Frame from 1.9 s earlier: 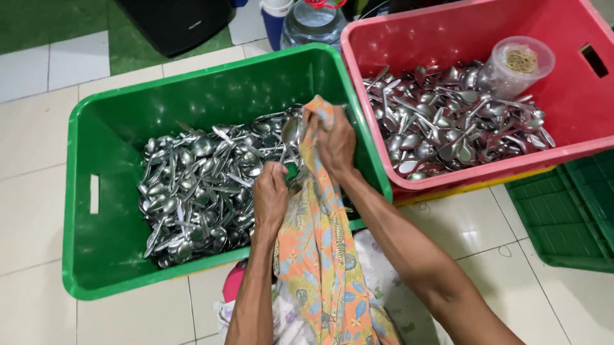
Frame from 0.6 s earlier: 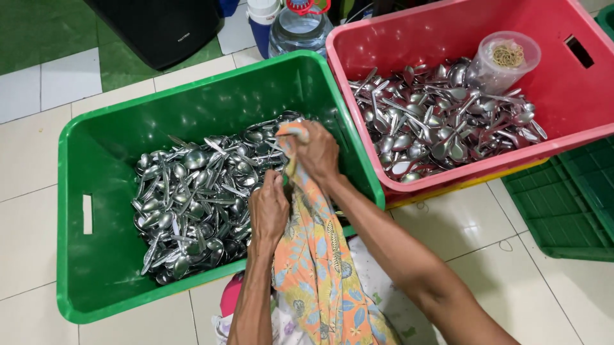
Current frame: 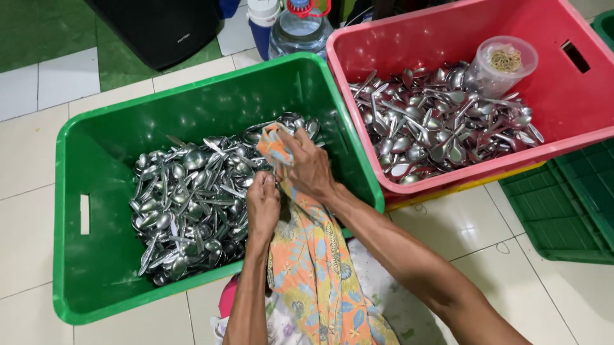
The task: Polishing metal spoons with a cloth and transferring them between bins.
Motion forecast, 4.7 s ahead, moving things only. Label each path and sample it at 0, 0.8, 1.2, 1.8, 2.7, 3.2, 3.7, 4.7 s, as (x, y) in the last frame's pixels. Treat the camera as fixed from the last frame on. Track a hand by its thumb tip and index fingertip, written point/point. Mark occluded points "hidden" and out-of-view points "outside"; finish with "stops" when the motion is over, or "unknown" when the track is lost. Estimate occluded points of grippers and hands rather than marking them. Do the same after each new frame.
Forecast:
orange floral cloth: (309, 254) (313, 253) (312, 254) (315, 242) (313, 239) (317, 247) (316, 244) (312, 261)
first few metal spoons: (275, 171) (269, 169) (272, 169) (285, 153) (297, 175) (290, 135) (299, 133) (258, 186)
left hand: (270, 178)/(280, 182) (268, 178)/(272, 171) (271, 177)/(278, 176) (278, 174)/(285, 174) (274, 168)/(283, 181) (292, 175)/(296, 193) (301, 194)/(298, 209) (235, 187)/(237, 185)
right hand: (288, 158)/(278, 130) (277, 153)/(281, 131) (277, 162)/(281, 142) (291, 115)/(295, 119) (295, 126)/(305, 130) (276, 142)/(292, 128) (290, 127)/(294, 128) (277, 196)/(286, 192)

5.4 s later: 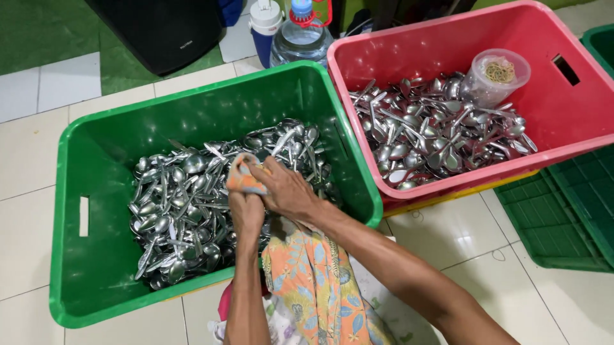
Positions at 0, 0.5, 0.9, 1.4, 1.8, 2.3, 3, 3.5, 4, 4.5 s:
orange floral cloth: (307, 268) (305, 248) (311, 254) (308, 251) (310, 247) (308, 250) (307, 268) (307, 270) (310, 253) (306, 257)
first few metal spoons: (246, 190) (256, 179) (280, 174) (263, 155) (286, 167) (295, 166) (282, 198) (246, 193) (271, 176) (266, 165)
left hand: (245, 185)/(259, 186) (247, 180)/(259, 181) (270, 187)/(275, 179) (269, 184)/(269, 187) (282, 184)/(291, 185) (299, 201)/(292, 182) (254, 175)/(252, 170) (208, 181)/(208, 182) (255, 193)/(263, 203) (262, 187)/(272, 191)
right hand: (264, 185)/(256, 170) (298, 146)/(298, 130) (284, 136)/(284, 135) (279, 158)/(283, 133) (294, 134)/(296, 122) (294, 130)/(296, 144) (264, 190)/(278, 195) (274, 195)/(273, 193) (296, 144)/(297, 141) (277, 161)/(280, 148)

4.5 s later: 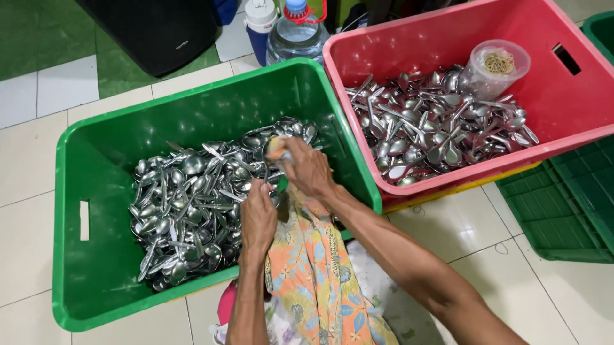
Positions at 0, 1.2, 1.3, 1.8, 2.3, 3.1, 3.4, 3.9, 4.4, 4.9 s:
orange floral cloth: (309, 259) (312, 251) (311, 254) (313, 253) (317, 255) (307, 280) (304, 285) (298, 286) (294, 277) (294, 264)
first few metal spoons: (268, 168) (287, 160) (286, 166) (278, 166) (276, 154) (214, 196) (168, 209) (440, 107) hidden hidden
left hand: (264, 190)/(274, 193) (280, 187)/(293, 193) (282, 187)/(297, 193) (276, 183)/(289, 191) (278, 183)/(290, 188) (181, 190)/(194, 185) (145, 219)/(152, 212) (251, 124)/(253, 116) (259, 182)/(253, 175) (238, 161)/(235, 164)
right hand: (279, 164)/(281, 150) (300, 129)/(291, 137) (285, 142)/(282, 151) (271, 149)/(271, 165) (278, 155)/(279, 164) (258, 196)/(265, 192) (275, 219)/(276, 215) (277, 217)/(280, 211) (279, 220)/(282, 221) (271, 193)/(280, 183)

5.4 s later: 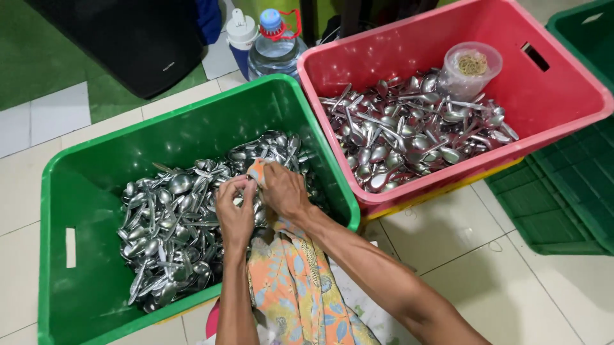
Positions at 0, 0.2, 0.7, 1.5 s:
orange floral cloth: (293, 278) (292, 268) (296, 260) (300, 265)
second few metal spoons: (246, 182) (258, 184) (264, 159) (268, 177)
left hand: (250, 186)/(251, 187) (252, 192)/(250, 187) (248, 187)/(255, 193) (259, 195)/(263, 196)
right hand: (266, 184)/(265, 168) (266, 171)/(263, 165) (302, 141)/(293, 142) (279, 155)/(282, 151)

